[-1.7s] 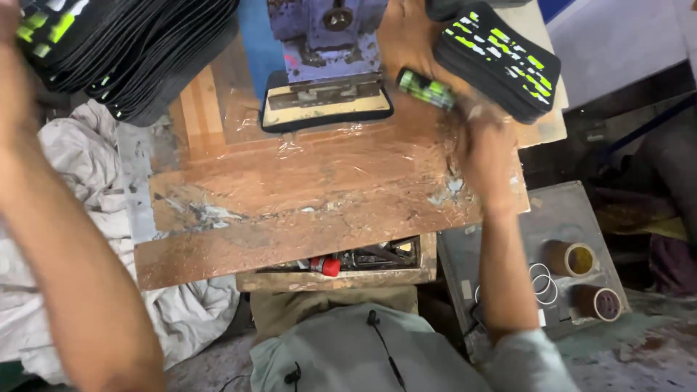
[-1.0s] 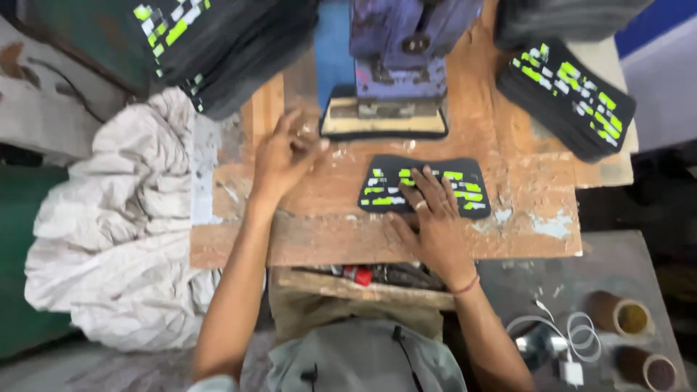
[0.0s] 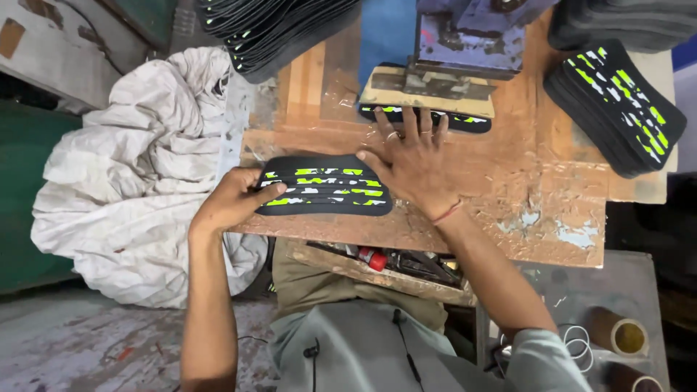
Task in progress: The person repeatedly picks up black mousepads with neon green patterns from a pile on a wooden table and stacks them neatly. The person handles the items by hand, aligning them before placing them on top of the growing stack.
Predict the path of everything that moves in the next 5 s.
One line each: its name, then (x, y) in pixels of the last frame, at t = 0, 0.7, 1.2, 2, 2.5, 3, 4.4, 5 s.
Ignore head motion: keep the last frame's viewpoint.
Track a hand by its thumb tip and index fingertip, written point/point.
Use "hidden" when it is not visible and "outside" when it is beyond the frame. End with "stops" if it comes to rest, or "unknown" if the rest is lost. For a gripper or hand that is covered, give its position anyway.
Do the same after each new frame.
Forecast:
black pad with neon green pattern: (323, 185) (319, 187) outside outside outside outside hidden hidden
black pad with neon green pattern: (425, 113) (420, 122) (420, 122) (420, 122) (420, 122) (418, 132) (306, 187) outside
black pad with neon green pattern: (621, 100) (621, 100) (627, 85) (490, 186) (486, 204) (488, 186) (410, 131) (410, 131)
black pad with neon green pattern: hidden hidden hidden hidden hidden (631, 96) (631, 96) (539, 165)
left hand: (284, 188)/(275, 196) (281, 194)/(282, 194) outside (360, 146)/(351, 121) (422, 108)/(419, 67) (359, 155)/(357, 133) (279, 183)/(282, 174) (302, 89)/(285, 62)
right hand: (359, 156)/(377, 111) (399, 220)/(409, 182) (585, 110)/(668, 72) (446, 202)/(454, 178) (446, 204)/(461, 173) (415, 238)/(436, 195) (404, 218)/(411, 179) (547, 165)/(565, 151)

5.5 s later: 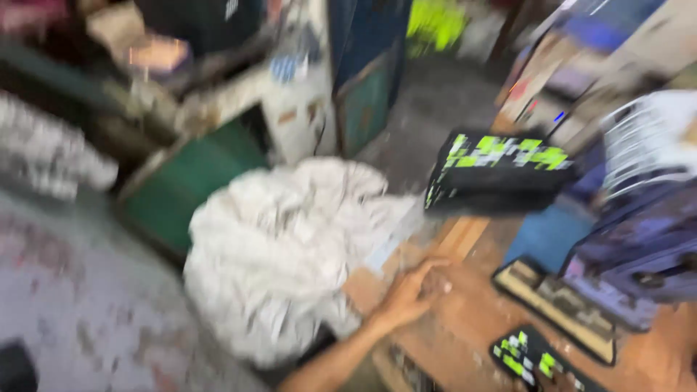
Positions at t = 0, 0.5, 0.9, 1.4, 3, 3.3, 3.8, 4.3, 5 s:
black pad with neon green pattern: (553, 314) (553, 314) (534, 330) (421, 297) (464, 172) stops
black pad with neon green pattern: (561, 384) (548, 376) (539, 369) (532, 372) hidden (531, 377) (521, 343) (504, 298) (514, 297)
left hand: (441, 295)/(448, 267) (496, 289)/(496, 259) (481, 304)/(483, 294) (382, 275)/(386, 271) (233, 312)/(298, 334) (394, 258)/(457, 281) (409, 299)/(416, 256) (436, 281)/(448, 267) (407, 312)/(414, 292)

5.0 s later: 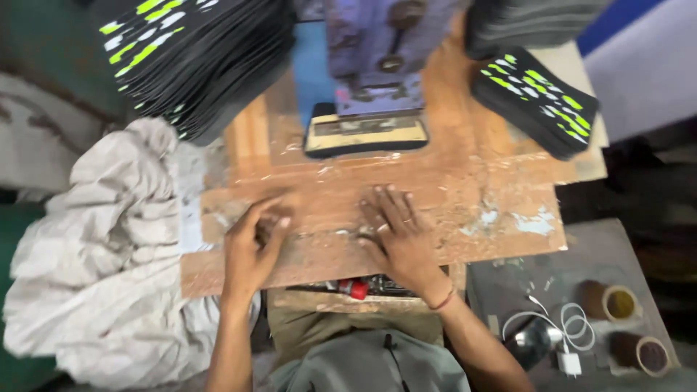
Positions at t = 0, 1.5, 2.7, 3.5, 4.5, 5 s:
black pad with neon green pattern: (365, 137) (365, 137) (303, 221) (183, 20) stops
black pad with neon green pattern: (538, 98) (402, 200) (440, 187) (437, 179) (370, 151) (367, 136)
left hand: (286, 221)/(280, 198) (285, 184)/(263, 154) (261, 215)/(259, 207) (189, 103)/(143, 77) (304, 166)/(308, 152) (273, 219)/(271, 202)
right hand: (364, 238)/(366, 199) (376, 225)/(386, 195) (407, 232)/(411, 210) (402, 224)/(414, 188) (329, 196)/(335, 160) (364, 243)/(363, 206)

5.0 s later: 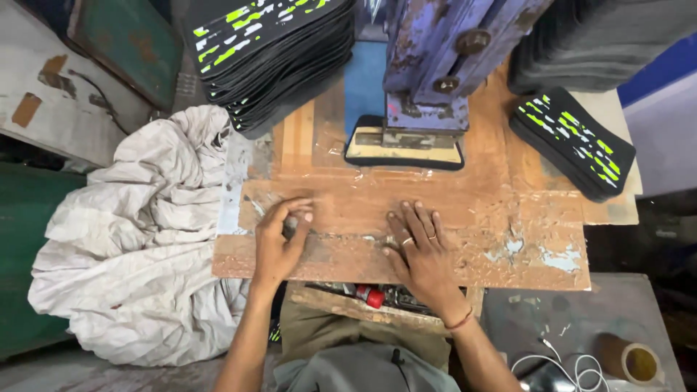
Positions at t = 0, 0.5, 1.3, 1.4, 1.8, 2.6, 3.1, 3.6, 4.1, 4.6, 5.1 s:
black pad with neon green pattern: (404, 148) (404, 148) (404, 148) (404, 148) (402, 148) (302, 237) (303, 239) (301, 243) (241, 38) (223, 54) (223, 54)
black pad with neon green pattern: (574, 138) (574, 138) (436, 215) (432, 214) (428, 219) (394, 155) (395, 157) (400, 150) stops
black pad with neon green pattern: hidden hidden (570, 139) (570, 139) (570, 139) (570, 139) (570, 139) (570, 139) (566, 126) (435, 216) (427, 213)
left hand: (305, 214)/(305, 198) (308, 212)/(305, 197) (305, 212)/(302, 192) (300, 205)/(293, 175) (353, 156)/(341, 126) (270, 239)/(273, 237) (271, 239)/(271, 234) (273, 241)/(274, 233) (214, 26)/(206, 16) (318, 209)/(313, 181) (350, 163)/(328, 130)
right hand: (387, 251)/(391, 214) (475, 209)/(490, 181) (405, 240)/(417, 213) (400, 240)/(412, 213) (395, 246)/(407, 216) (342, 199)/(357, 161) (347, 203)/(357, 166) (386, 251)/(394, 219) (540, 162)/(586, 139) (406, 244)/(416, 218) (397, 241)/(406, 212)

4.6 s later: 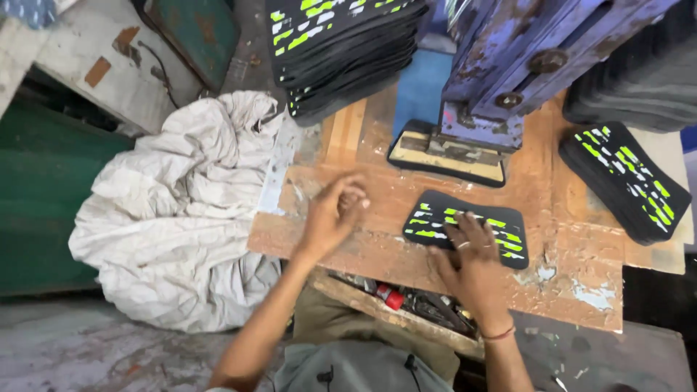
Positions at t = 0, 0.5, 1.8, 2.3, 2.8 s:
black pad with neon green pattern: (446, 159) (446, 159) (340, 217) (338, 216) (277, 26)
black pad with neon green pattern: (466, 229) (458, 225) (442, 160) (436, 157) (436, 157)
black pad with neon green pattern: (629, 176) (629, 176) (629, 176) (629, 176) (613, 162)
left hand: (354, 200)/(356, 172) (392, 162)/(376, 127) (308, 216)/(307, 214) (301, 220)/(298, 219) (241, 18)/(237, 11)
right hand: (436, 250)/(450, 226) (427, 246)/(441, 219) (397, 196)/(403, 166) (403, 252)/(411, 219) (581, 187)/(612, 167)

